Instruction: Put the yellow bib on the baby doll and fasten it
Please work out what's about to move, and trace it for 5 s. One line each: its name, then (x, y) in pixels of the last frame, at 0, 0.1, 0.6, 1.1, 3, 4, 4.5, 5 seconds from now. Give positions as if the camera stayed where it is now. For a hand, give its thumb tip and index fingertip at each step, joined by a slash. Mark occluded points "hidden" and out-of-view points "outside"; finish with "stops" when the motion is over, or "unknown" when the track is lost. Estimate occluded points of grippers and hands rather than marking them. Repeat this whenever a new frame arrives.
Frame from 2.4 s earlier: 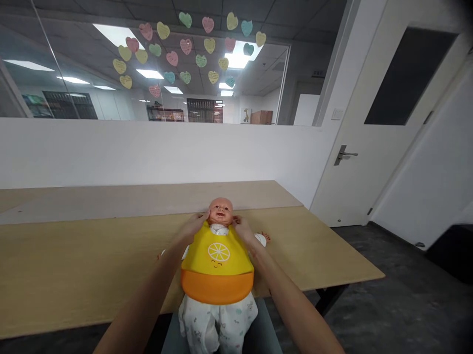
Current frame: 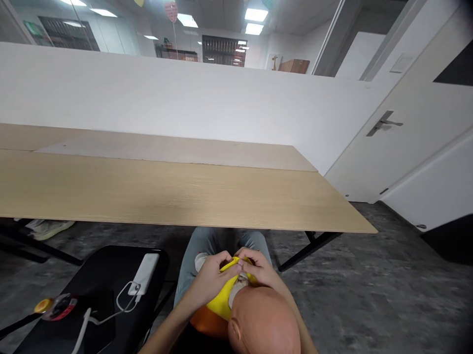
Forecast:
baby doll in white patterned pajamas: (250, 313) (250, 313) (249, 311) (249, 310) (245, 299) (243, 299) (237, 271) (238, 221)
yellow bib with orange pocket: (220, 303) (219, 303) (217, 301) (217, 301) (209, 305) (210, 309) (224, 300) (226, 258)
left hand: (241, 266)/(233, 274) (240, 265)/(235, 273) (232, 266)/(237, 271) (232, 270)/(237, 273) (218, 269)/(215, 265) (219, 284)/(230, 270) (220, 253)/(222, 255) (229, 197)/(224, 206)
right hand: (237, 262)/(238, 267) (238, 261)/(238, 266) (242, 259)/(242, 266) (241, 259)/(243, 267) (252, 242)/(249, 253) (251, 242)/(249, 249) (258, 263)/(251, 243) (252, 207)/(252, 210)

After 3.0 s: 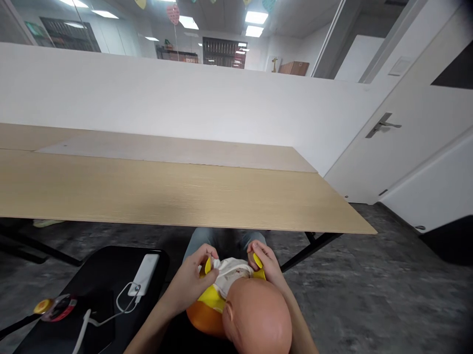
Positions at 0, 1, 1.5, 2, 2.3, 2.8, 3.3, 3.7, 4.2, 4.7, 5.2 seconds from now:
baby doll in white patterned pajamas: (245, 300) (242, 299) (234, 269) (234, 218) (236, 199) (237, 192) (237, 189) (237, 157) stops
yellow bib with orange pocket: (211, 305) (211, 309) (225, 300) (227, 258) (232, 226) (231, 206) (232, 204) (231, 197) (227, 174) stops
left hand: (219, 269)/(216, 265) (220, 284)/(231, 270) (221, 253)/(223, 255) (230, 197)/(226, 206) (235, 172)/(232, 178) (233, 167)/(229, 172) (233, 169)/(229, 173) (229, 159)/(228, 162) (210, 139)/(210, 146) (225, 155)/(222, 154) (225, 165)/(221, 163)
right hand: (253, 243)/(249, 254) (252, 242)/(249, 250) (258, 264)/(252, 244) (253, 208)/(253, 211) (253, 178)/(256, 183) (245, 170)/(248, 173) (243, 172)/(244, 176) (248, 161)/(247, 164) (255, 143)/(255, 147) (256, 151)/(255, 150) (252, 154)/(256, 160)

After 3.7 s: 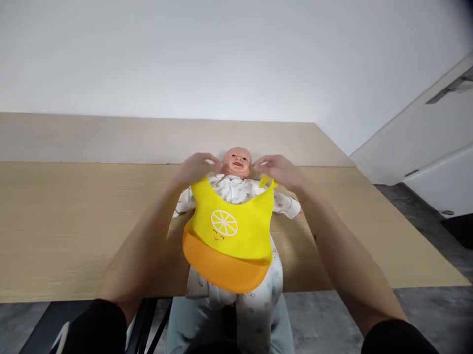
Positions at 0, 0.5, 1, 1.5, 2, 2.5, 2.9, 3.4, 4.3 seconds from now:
yellow bib with orange pocket: (228, 236) (222, 186) (224, 191) (224, 192) (220, 189) (230, 198) (232, 207) (239, 206) (240, 207)
left hand: (223, 168)/(221, 169) (187, 129)/(190, 141) (215, 157)/(211, 152) (217, 175)/(212, 165) unknown
right hand: (255, 168)/(254, 169) (268, 131)/(266, 137) (270, 146)/(267, 143) (262, 154)/(268, 163) (247, 182)/(243, 169) (272, 173)/(256, 167) (273, 184)/(264, 189) (271, 185)/(266, 188) (258, 169)/(258, 174)

